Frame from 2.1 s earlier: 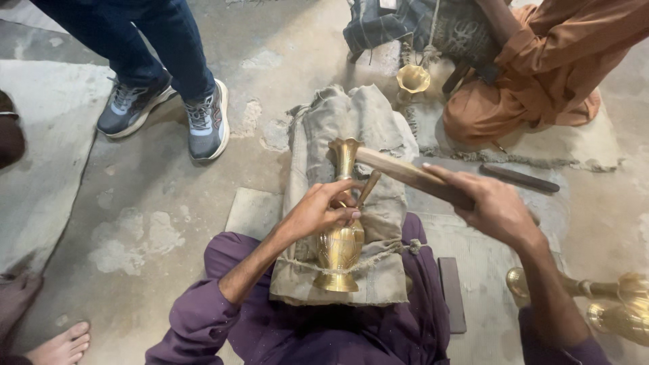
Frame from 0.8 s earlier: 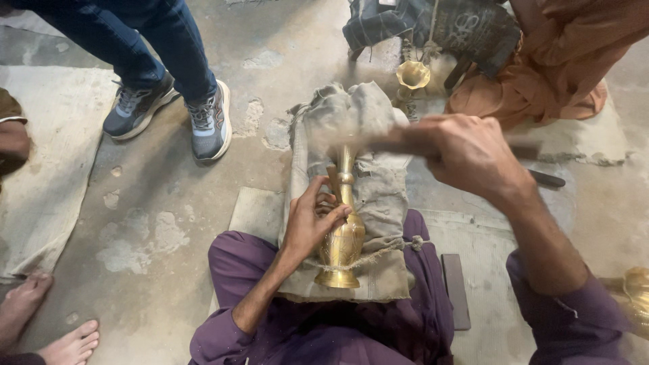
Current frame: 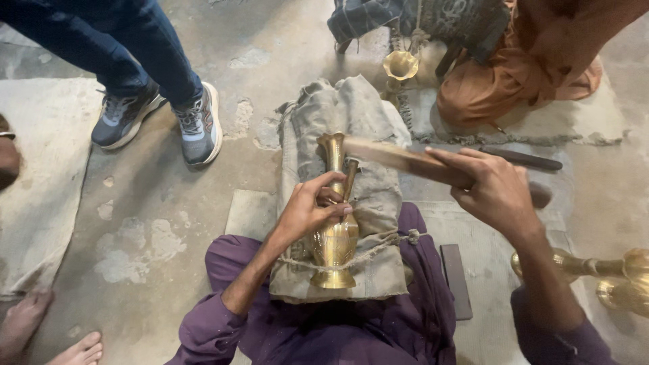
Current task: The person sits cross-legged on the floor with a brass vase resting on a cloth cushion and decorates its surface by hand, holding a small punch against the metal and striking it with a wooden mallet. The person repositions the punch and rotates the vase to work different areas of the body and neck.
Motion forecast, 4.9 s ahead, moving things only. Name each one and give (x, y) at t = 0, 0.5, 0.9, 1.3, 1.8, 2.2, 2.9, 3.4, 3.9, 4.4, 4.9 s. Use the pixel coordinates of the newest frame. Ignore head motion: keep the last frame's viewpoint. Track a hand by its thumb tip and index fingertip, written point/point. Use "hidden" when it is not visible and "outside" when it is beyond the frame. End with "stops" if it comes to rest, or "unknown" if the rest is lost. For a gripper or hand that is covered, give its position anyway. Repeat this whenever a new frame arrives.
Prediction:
wooden mallet stick: (446, 170) (454, 187) (440, 233) (423, 252) (435, 259) (429, 262) (433, 270) (428, 275) (348, 262) (323, 274) (438, 236)
small metal punch: (349, 182) (362, 191) (372, 198) (380, 214) (384, 220) (383, 224) (381, 227) (379, 208) (287, 208) (287, 215) (294, 207)
left hand: (350, 208)/(345, 180) (353, 216)/(363, 185) (359, 221)/(376, 193) (362, 228)/(383, 206) (363, 231)/(388, 215) (361, 234)/(390, 218) (358, 234)/(385, 221) (360, 217)/(384, 206) (308, 218)/(292, 200) (306, 217)/(287, 207) (313, 214)/(295, 200)
right hand: (459, 190)/(431, 152) (457, 218)/(456, 172) (447, 272)/(455, 228) (411, 290)/(430, 263) (427, 289)/(441, 270) (424, 299)/(437, 275) (427, 296)/(443, 277) (417, 300)/(431, 278) (360, 288)/(368, 265) (362, 282)/(351, 257) (399, 253)/(408, 238)

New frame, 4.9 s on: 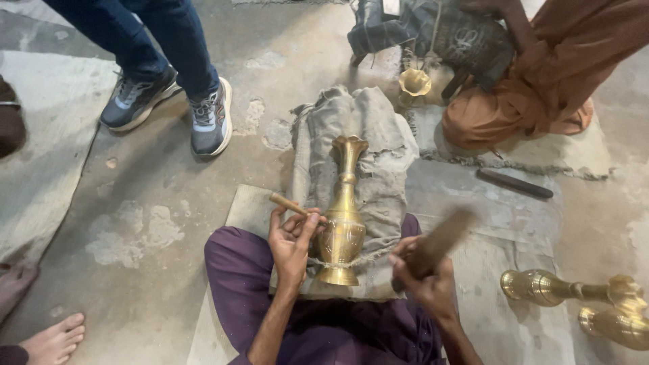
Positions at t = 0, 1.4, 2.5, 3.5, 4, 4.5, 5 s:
wooden mallet stick: (434, 249) (384, 153) (382, 170) (375, 188) (404, 183) (427, 161) (425, 151)
small metal punch: (295, 208) (314, 211) (312, 222) (313, 226) (314, 215) (318, 203) (321, 204)
left hand: (313, 216)/(296, 201) (331, 218)/(316, 205) (331, 224)/(317, 220) (332, 228)/(316, 214) (330, 217)/(311, 202) (335, 216)/(317, 197) (338, 218)/(320, 198)
right hand: (395, 262)/(404, 249) (369, 164)/(343, 150) (357, 192)/(319, 163) (363, 204)/(321, 181) (386, 196)/(348, 171) (417, 169)/(379, 146) (410, 154)/(369, 143)

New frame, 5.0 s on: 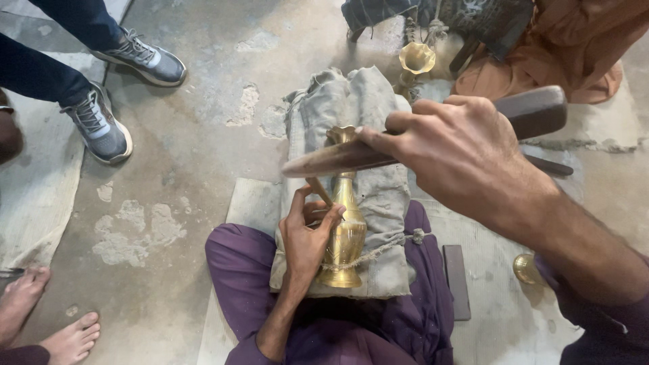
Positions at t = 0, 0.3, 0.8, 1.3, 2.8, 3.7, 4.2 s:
wooden mallet stick: (428, 137) (430, 130) (425, 129) (425, 132) (474, 232) (462, 246) (493, 271)
small metal punch: (322, 195) (328, 186) (335, 184) (348, 184) (381, 211) (382, 216) (375, 198)
left hand: (341, 208)/(321, 189) (345, 205)/(326, 180) (348, 207)/(335, 180) (352, 210)/(344, 180) (361, 227)/(387, 201) (362, 227)/(388, 206) (359, 217)/(379, 188)
right hand: (411, 141)/(367, 131) (428, 124)/(383, 114) (434, 142)/(395, 102) (450, 167)/(429, 119) (462, 261)/(480, 221) (467, 273)/(475, 237) (410, 275)/(424, 265)

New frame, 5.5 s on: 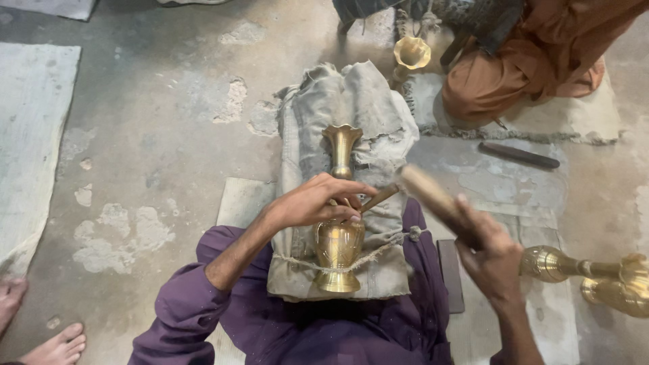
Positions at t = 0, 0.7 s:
wooden mallet stick: (446, 211) (451, 168)
small metal punch: (376, 200) (354, 179)
left hand: (358, 217)/(379, 190) (352, 205)/(352, 174)
right hand: (456, 236)/(465, 202) (459, 188)/(432, 148)

